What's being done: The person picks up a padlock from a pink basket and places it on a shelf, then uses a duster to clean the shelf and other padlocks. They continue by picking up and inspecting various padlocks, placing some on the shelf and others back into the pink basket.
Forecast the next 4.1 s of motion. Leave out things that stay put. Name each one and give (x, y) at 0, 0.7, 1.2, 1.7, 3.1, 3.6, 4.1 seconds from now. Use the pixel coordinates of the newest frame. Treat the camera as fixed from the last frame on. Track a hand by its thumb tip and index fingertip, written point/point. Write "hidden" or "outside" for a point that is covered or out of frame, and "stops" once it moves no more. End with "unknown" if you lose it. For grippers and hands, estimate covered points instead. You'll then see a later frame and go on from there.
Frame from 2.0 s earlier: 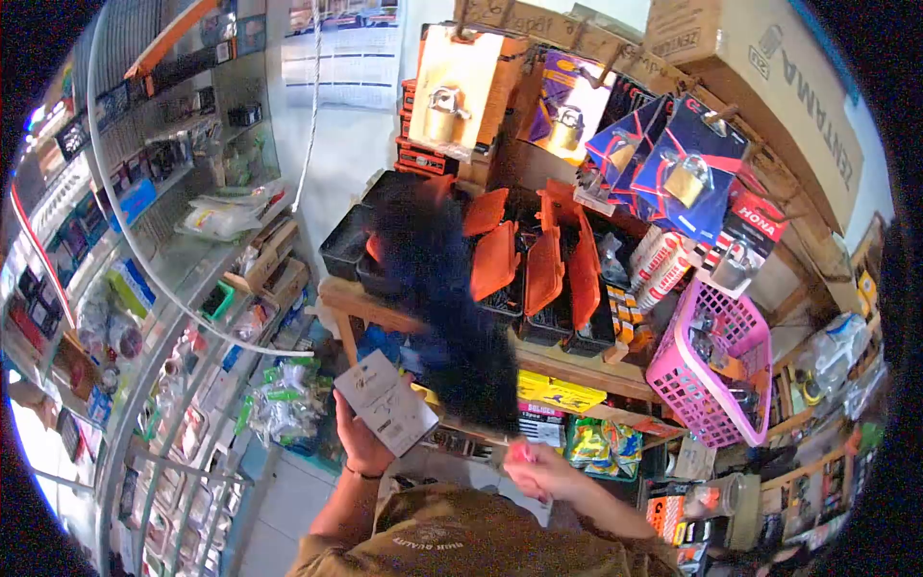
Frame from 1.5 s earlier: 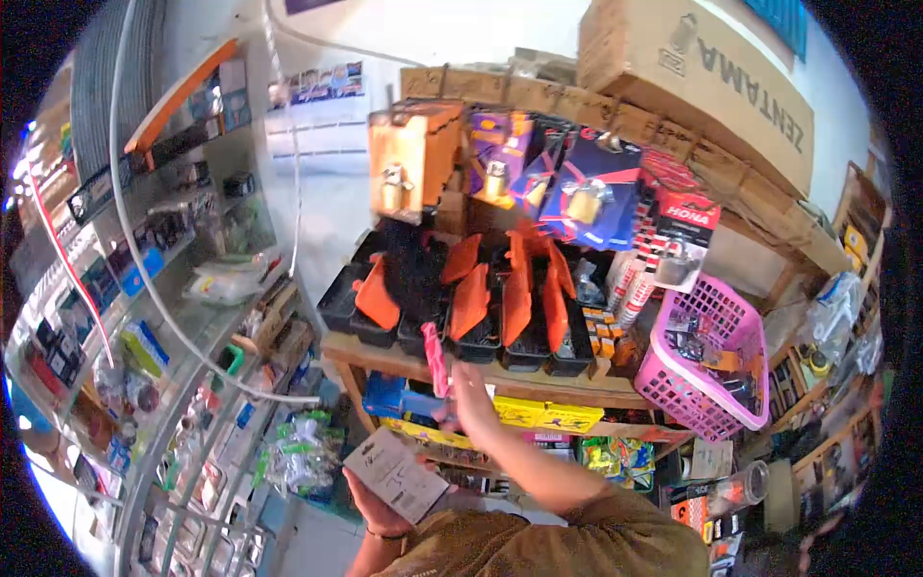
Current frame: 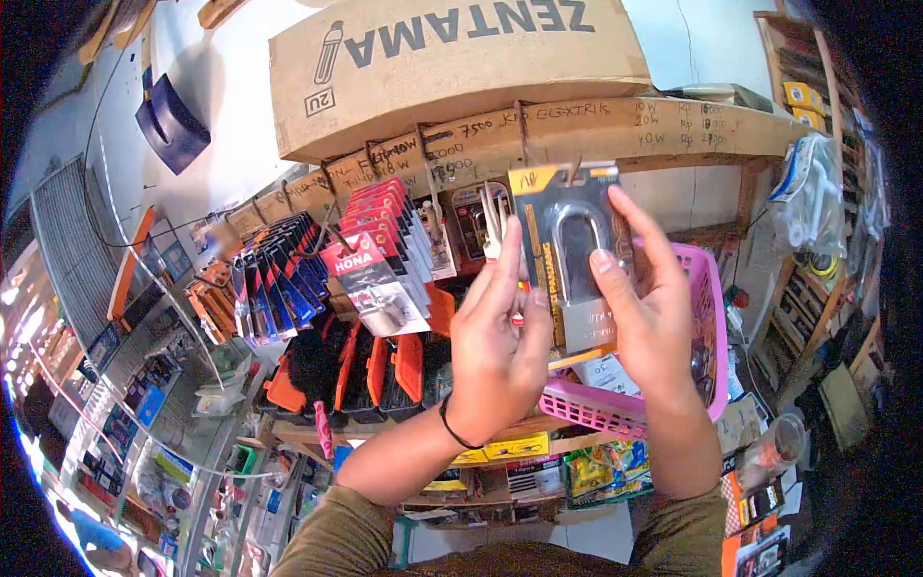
padlock in black and yellow pack: (574, 263) (528, 188) (540, 210) stops
left hand: (533, 296)/(509, 223) (523, 225)/(483, 178) (521, 405)/(525, 381) (430, 515)/(434, 510) outside outside (331, 453)/(306, 453)
right hand: (602, 256)/(614, 199) (536, 196)/(552, 155) (612, 367)/(617, 327) (610, 495)/(609, 483) outside (526, 564)/(522, 556) (696, 451)/(692, 436)

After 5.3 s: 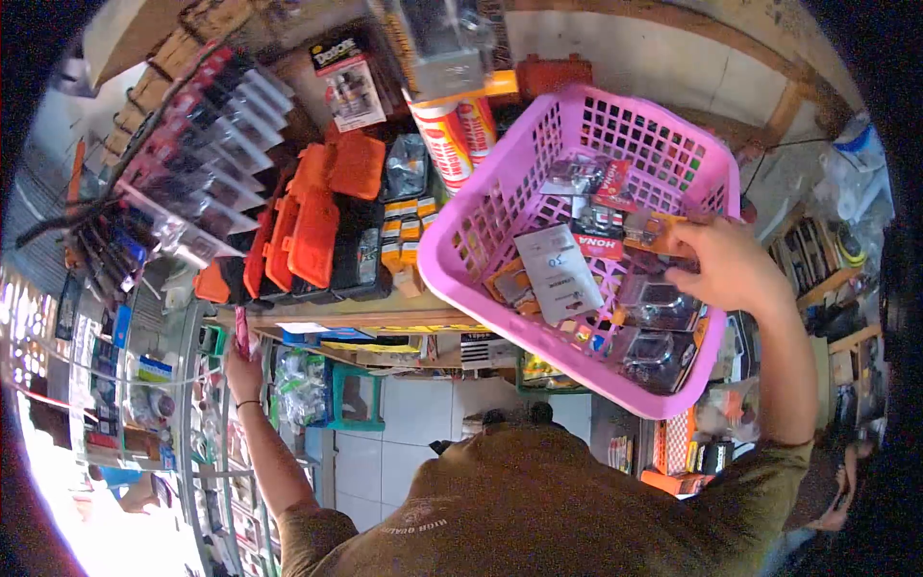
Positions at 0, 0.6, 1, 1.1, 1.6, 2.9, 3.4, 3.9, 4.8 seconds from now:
black feather duster with pink handle: (235, 281) (235, 281) (235, 281) (235, 281) (235, 281) (361, 419) (387, 379) (384, 395) (366, 378)
padlock in black and yellow pack: (658, 300) (648, 286) (612, 245) (559, 288) (332, 474) (256, 398) (285, 345) (314, 343) (262, 356)
left hand: (255, 349)/(231, 333) (347, 359)/(325, 343) (388, 339)/(373, 312) (348, 343)/(373, 308) (274, 465)/(321, 413) (258, 418)/(270, 381) (275, 372)/(292, 332) (316, 365)/(318, 334) (246, 387)/(256, 344)
right hand: (681, 277)/(686, 257) (649, 315)/(636, 255) (650, 279)/(608, 209) (617, 321)/(548, 253) (329, 460)/(297, 453) (450, 430)/(469, 425) (491, 425)/(512, 423) (481, 420)/(502, 415) (471, 423)/(492, 423)

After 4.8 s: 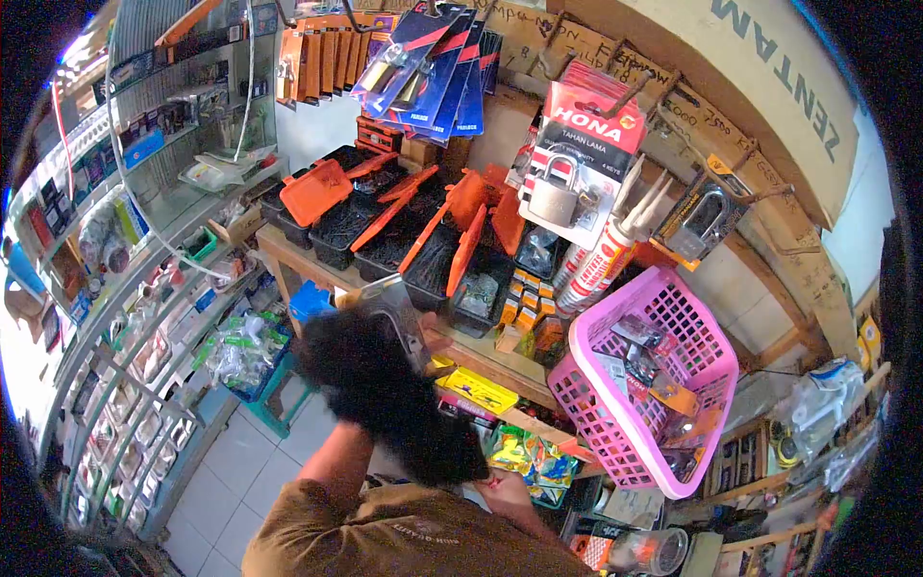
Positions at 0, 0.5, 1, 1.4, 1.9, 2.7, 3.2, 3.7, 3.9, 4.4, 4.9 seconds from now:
black feather duster with pink handle: (389, 394) (408, 396) (418, 419) (490, 376) (490, 377) (443, 396) (408, 433) (362, 337) (402, 313) (437, 327) (412, 413)
padlock in black and yellow pack: (392, 317) (394, 312) (431, 341) (432, 351) (420, 352) (443, 319) (444, 343) (439, 425) (437, 448) (412, 414) (400, 363)
left hand: (335, 333)/(396, 301) (362, 334)/(411, 310) (417, 350)/(453, 322) (398, 340)/(452, 322) (398, 336)/(450, 321) (386, 336)/(443, 316) (405, 334)/(472, 322) (437, 423)/(451, 409) (428, 421)/(437, 408) (368, 388)/(408, 380) (349, 352)/(392, 333)
right hand: (473, 480)/(486, 488) (487, 484)/(500, 494) (504, 494)/(518, 500) (507, 495)/(519, 504) (500, 498)/(512, 508) (511, 493)/(524, 503) (501, 504)/(516, 509) (463, 460)/(481, 427) (463, 449)/(472, 437) (482, 461)/(495, 465) (483, 510)/(500, 512)

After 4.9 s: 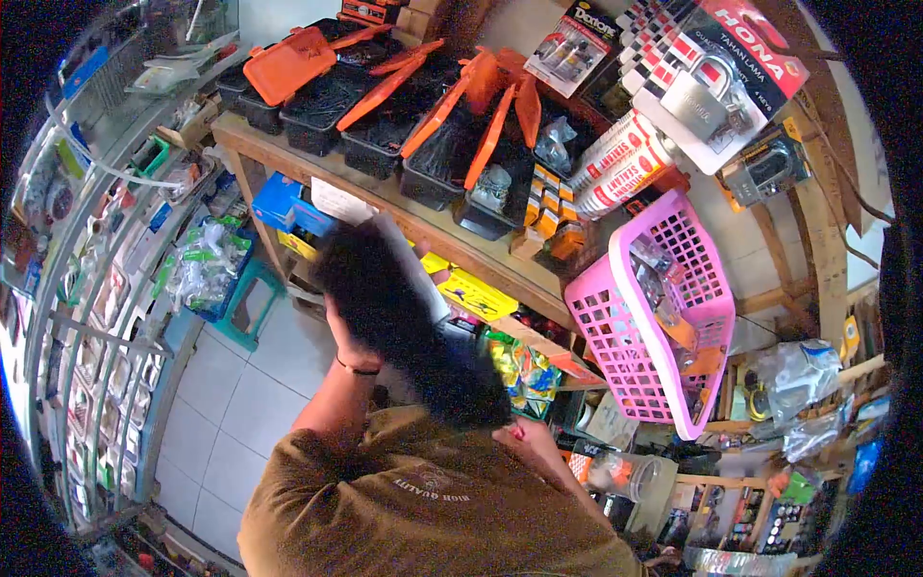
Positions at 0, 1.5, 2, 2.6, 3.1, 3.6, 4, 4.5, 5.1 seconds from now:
black feather duster with pink handle: (411, 329) (430, 278) (363, 284) (352, 61) (362, 66) stops
padlock in black and yellow pack: (407, 274) (353, 288) (301, 303) (272, 377) (662, 277) (832, 290) (779, 188) (764, 173) (764, 173)
left hand: (340, 263)/(394, 235) (293, 269)/(357, 224) (254, 290)/(303, 247) (223, 381)/(273, 343) (667, 315)/(644, 211) (829, 306)/(867, 254) (777, 202)/(815, 171) (758, 254)/(779, 236) (652, 398)/(675, 380)
right hand: (492, 439)/(507, 439) (500, 410)/(512, 414) (465, 411)/(480, 416) (339, 152)/(324, 169) (645, 390)/(689, 320) (837, 343)/(839, 299) (785, 225)/(770, 214) (758, 303)/(752, 290) (687, 387)/(686, 380)

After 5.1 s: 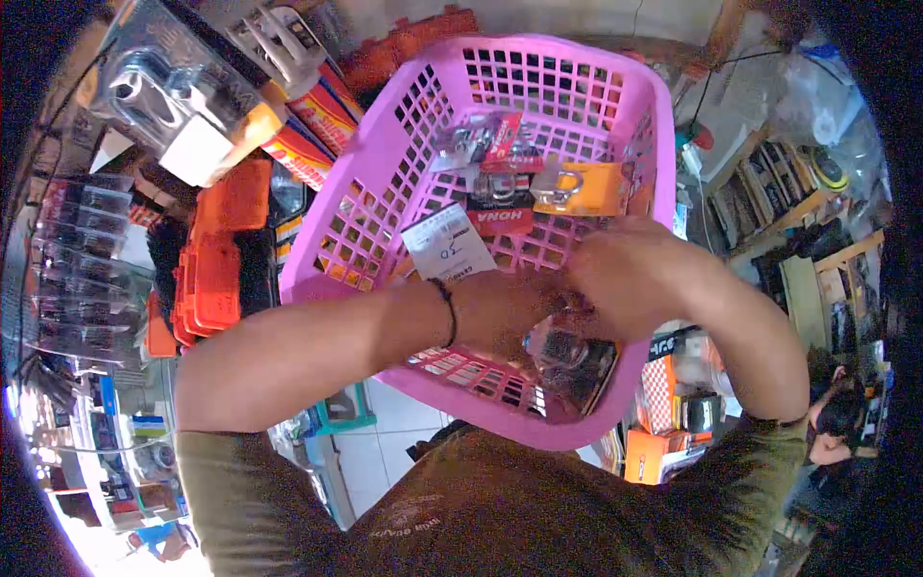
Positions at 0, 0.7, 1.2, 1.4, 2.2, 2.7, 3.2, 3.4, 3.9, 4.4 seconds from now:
black feather duster with pink handle: (164, 320) (164, 320) (164, 320) (164, 320) (256, 405) (303, 415) (297, 404) (295, 369) (299, 364) (314, 362)
padlock in black and yellow pack: (573, 358) (369, 335) (257, 487) (249, 485) (229, 484) (207, 428) (211, 446) (214, 453) stops
left hand: (536, 368)/(584, 303) (378, 285)/(366, 271) (254, 467)/(298, 420) (243, 475)/(264, 439) (235, 485)/(229, 450) (228, 440)/(227, 407) (226, 442)/(226, 411) (220, 448)/(218, 417) stops
right hand: (582, 326)/(596, 298) (376, 97)/(412, 41) (270, 439)/(270, 414) (237, 420)/(250, 405) (342, 440)/(357, 434) (400, 445)/(412, 439) (393, 443)/(405, 435) (393, 437)/(404, 430) (405, 450)/(421, 443) (414, 447)/(427, 438)

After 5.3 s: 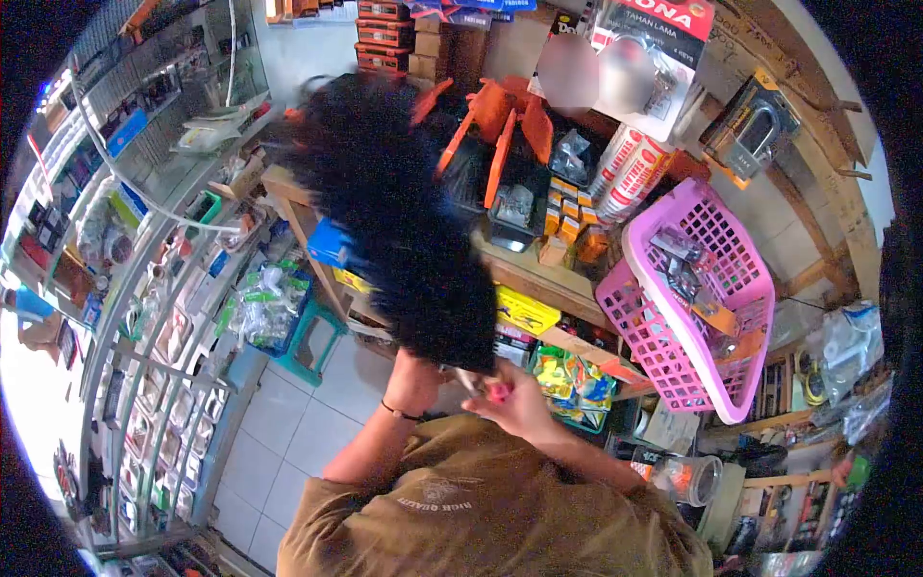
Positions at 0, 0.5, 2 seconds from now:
black feather duster with pink handle: (401, 231) (426, 237) (407, 285)
padlock in black and yellow pack: (411, 336) (421, 353) (343, 333)
left hand: (416, 323)/(438, 308) (367, 341)/(421, 318) (286, 336)/(333, 291)
right hand: (474, 391)/(490, 384) (505, 372)/(512, 364) (523, 392)/(524, 410)

